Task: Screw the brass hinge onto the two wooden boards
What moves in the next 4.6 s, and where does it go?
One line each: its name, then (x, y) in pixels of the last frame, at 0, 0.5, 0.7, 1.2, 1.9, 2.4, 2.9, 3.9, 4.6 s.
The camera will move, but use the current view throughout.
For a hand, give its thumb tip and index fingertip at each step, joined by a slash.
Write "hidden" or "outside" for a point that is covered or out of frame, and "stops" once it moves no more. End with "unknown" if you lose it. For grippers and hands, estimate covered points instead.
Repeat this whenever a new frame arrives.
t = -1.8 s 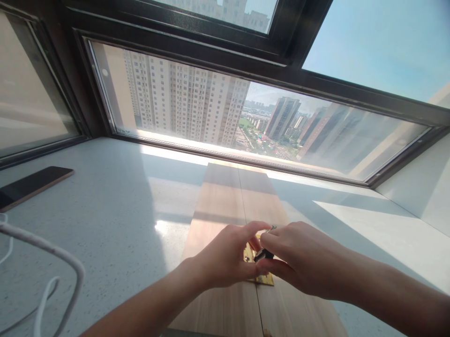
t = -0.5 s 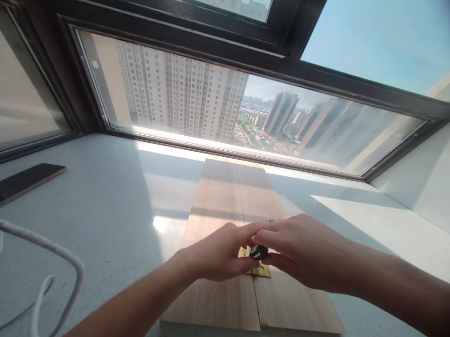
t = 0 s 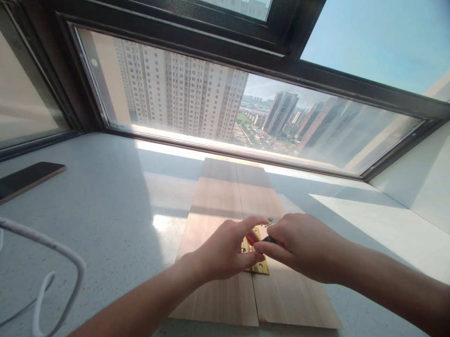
stubby black-handled screwdriver: (267, 241) (262, 240) (267, 241) (261, 243) (260, 245) (258, 245) (262, 241) (256, 243) (257, 241)
left hand: (264, 260)/(270, 226) (270, 257)/(268, 222) (266, 261)/(270, 224) (260, 263)/(268, 221) (262, 264)/(273, 223) (257, 256)/(277, 223) (262, 257)/(274, 227) (255, 257)/(269, 225) (258, 257)/(270, 220)
right hand: (259, 240)/(283, 257) (265, 245)/(267, 250) (258, 241)/(277, 251) (260, 250)/(260, 250) (264, 252)/(266, 257) (262, 252)/(253, 249) (260, 248)/(266, 250) (266, 245)/(254, 245) (261, 252)/(259, 247)

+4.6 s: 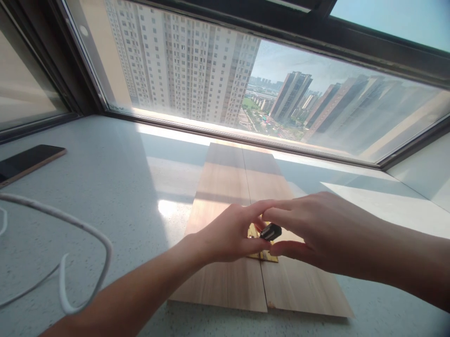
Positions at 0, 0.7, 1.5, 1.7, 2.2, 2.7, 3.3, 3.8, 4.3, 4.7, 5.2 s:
stubby black-handled screwdriver: (271, 231) (276, 234) (271, 231) (272, 237) (272, 235) (271, 239) (278, 234) (270, 237) (269, 235) (267, 241) (271, 234)
left hand: (271, 247)/(286, 209) (271, 252)/(284, 212) (270, 249)/(284, 209) (266, 248)/(285, 205) (281, 252)/(283, 209) (267, 255)/(294, 224) (274, 247)/(287, 213) (277, 267)/(288, 215) (268, 249)/(283, 205) (270, 265)/(283, 202) (270, 248)/(282, 205)
right hand: (274, 243)/(272, 237) (267, 234)/(294, 248) (262, 238)/(280, 243) unknown

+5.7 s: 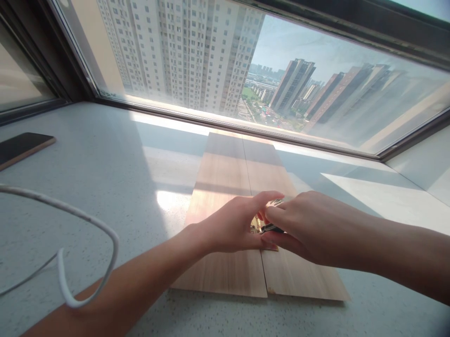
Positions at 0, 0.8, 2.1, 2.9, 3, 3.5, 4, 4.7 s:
stubby black-handled screwdriver: (271, 227) (268, 224) hidden (272, 213) (273, 216) hidden hidden (282, 225)
small metal screw: (253, 231) hidden hidden (287, 232) (286, 231) hidden hidden hidden
left hand: (278, 248)/(284, 199) (274, 235)/(281, 195) (296, 211)/(283, 235) (292, 185)/(266, 216) (290, 187)/(266, 218) (293, 202)/(274, 232) (299, 217)/(264, 234) (287, 193)/(282, 230)
right hand: (271, 233)/(284, 238) (268, 217)/(299, 235) (314, 215)/(308, 224) (313, 218)/(309, 228) (313, 218)/(309, 228) (312, 218)/(307, 228) (307, 218)/(301, 228) (310, 218)/(305, 231)

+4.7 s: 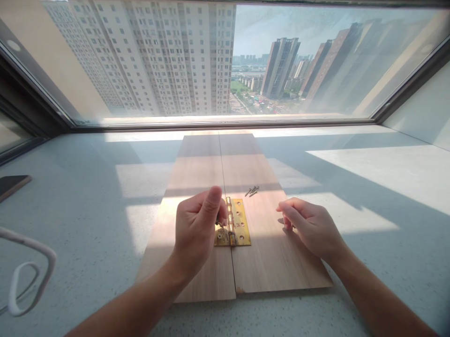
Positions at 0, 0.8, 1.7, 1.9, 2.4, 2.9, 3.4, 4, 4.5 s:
stubby black-handled screwdriver: (217, 222) hidden hidden hidden hidden (210, 223) hidden hidden (183, 174)
left hand: (217, 186)/(224, 227) (216, 194)/(218, 236) (255, 217)/(216, 227) (253, 211)/(213, 221) (226, 198)/(203, 233) (232, 204)/(216, 241) (228, 184)/(227, 221) (223, 181)/(210, 210) (199, 166)/(189, 182)
right hand: (280, 204)/(282, 218) (280, 206)/(280, 221) (276, 210)/(277, 226) (277, 209)/(277, 224) (276, 210)/(277, 226) (276, 212)/(279, 229) (268, 202)/(269, 205) (252, 195)/(259, 197) (256, 191)/(257, 196)

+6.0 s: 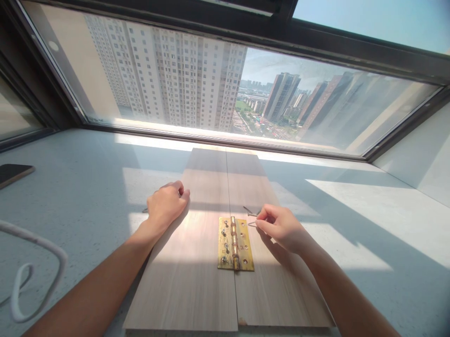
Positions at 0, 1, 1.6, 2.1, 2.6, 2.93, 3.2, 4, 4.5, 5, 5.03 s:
stubby black-handled screwdriver: (150, 209) (150, 211) (149, 209) (149, 209) (149, 209) (149, 208) (149, 208) (148, 208) (218, 192) (257, 199) (258, 199)
small metal screw: (252, 224) (267, 207) (246, 223) (247, 223) (246, 222) (246, 221) (246, 222) (246, 222) (246, 222) hidden hidden
left hand: (187, 190)/(182, 196) (189, 191)/(183, 199) (190, 191)/(183, 200) (190, 192)/(183, 200) (190, 192)/(183, 200) (191, 192)/(184, 200) (191, 192)/(184, 199) (191, 192)/(184, 199) (222, 184)/(225, 176) (264, 204)/(270, 204) (264, 205)/(270, 204)
right hand: (259, 222)/(263, 227) (273, 205)/(277, 209) (251, 220)/(251, 225) (250, 220)/(246, 223) (243, 220)/(254, 225) (247, 218)/(244, 223) (248, 219)/(243, 218) (245, 221)/(244, 219) (250, 211)/(248, 210) (269, 199)/(265, 208) (269, 200)/(264, 208)

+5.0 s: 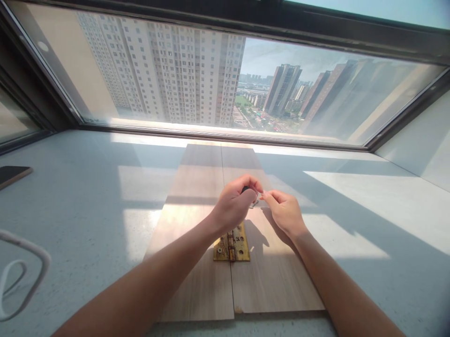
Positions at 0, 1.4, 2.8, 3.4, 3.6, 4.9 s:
stubby black-handled screwdriver: (247, 190) (258, 195) (255, 191) (257, 192) (251, 192) (251, 193)
left hand: (253, 195)/(259, 195) (270, 202)/(266, 195) (254, 205)/(252, 202) (255, 205)/(255, 209) (252, 204)/(256, 206) (253, 204)/(252, 171)
right hand: (263, 191)/(259, 200) (263, 184)/(259, 185) (242, 196)/(256, 197) (244, 194)/(242, 188) (249, 195)/(240, 192) (250, 193)/(252, 196)

